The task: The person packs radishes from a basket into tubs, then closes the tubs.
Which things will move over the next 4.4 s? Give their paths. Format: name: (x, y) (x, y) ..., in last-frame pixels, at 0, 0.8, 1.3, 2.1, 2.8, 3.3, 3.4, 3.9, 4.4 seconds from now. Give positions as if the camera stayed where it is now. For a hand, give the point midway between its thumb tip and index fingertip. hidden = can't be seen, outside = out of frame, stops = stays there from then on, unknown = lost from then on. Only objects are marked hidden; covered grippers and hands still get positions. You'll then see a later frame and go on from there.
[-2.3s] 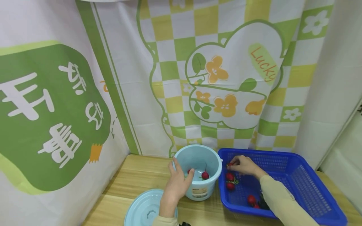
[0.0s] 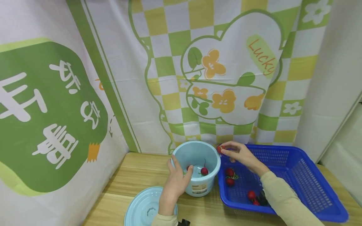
red radish: (219, 149) (217, 151) (215, 154) (212, 158) (211, 159) (210, 160) stops
right hand: (223, 149) (220, 151) (218, 155) (214, 159) (212, 159) (211, 160) stops

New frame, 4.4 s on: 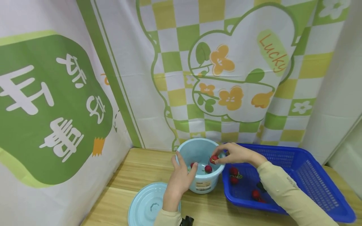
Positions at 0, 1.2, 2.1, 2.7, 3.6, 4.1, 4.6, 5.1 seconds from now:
right hand: (216, 160) (214, 162) (215, 161) (217, 161) (223, 155) (239, 155) (245, 180) (244, 195)

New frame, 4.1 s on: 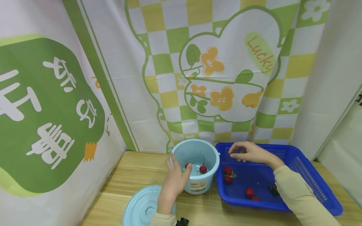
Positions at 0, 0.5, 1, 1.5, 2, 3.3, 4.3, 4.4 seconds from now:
red radish: (249, 192) (249, 192) (249, 192) (249, 192) hidden (247, 192) (241, 176) (240, 176)
red radish with short stem: (255, 198) (255, 198) (255, 198) (255, 198) (255, 198) (255, 198) (246, 185) (245, 185)
right hand: (232, 154) (238, 179) (238, 194) (238, 198) (244, 196) (250, 195) (241, 178) (241, 178)

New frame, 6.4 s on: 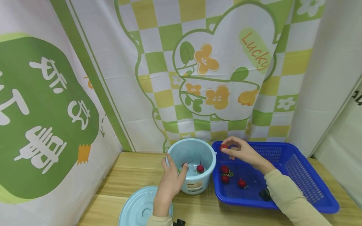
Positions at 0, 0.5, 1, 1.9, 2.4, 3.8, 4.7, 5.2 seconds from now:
red radish: (223, 148) (215, 151) (212, 152) (208, 156) (208, 157) (208, 158) hidden hidden
right hand: (224, 147) (216, 150) (213, 152) (209, 157) (208, 158) (207, 159) (209, 159) (217, 146)

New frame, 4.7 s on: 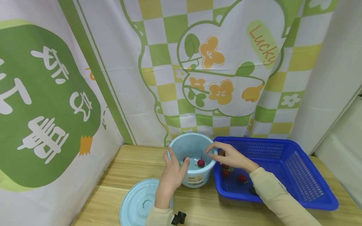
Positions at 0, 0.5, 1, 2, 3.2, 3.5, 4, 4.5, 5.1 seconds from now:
red radish with green leaves: (225, 166) (225, 166) (225, 166) (225, 166) (224, 164) (224, 163) (224, 162) (224, 160) (225, 158)
right hand: (210, 154) (219, 142) (225, 144) (229, 157) (227, 164) (226, 165) (226, 162) (226, 160) (226, 159)

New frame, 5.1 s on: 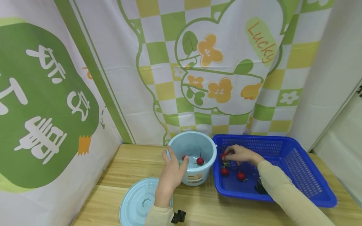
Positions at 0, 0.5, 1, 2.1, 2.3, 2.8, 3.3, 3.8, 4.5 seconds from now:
red radish with green leaves: (224, 156) (224, 153) (225, 149) (225, 137) (225, 137) (223, 136) (217, 135) (212, 140) (209, 144)
right hand: (226, 157) (225, 154) (225, 149) (228, 136) (228, 136) (226, 136) (221, 135) (215, 139) (211, 144)

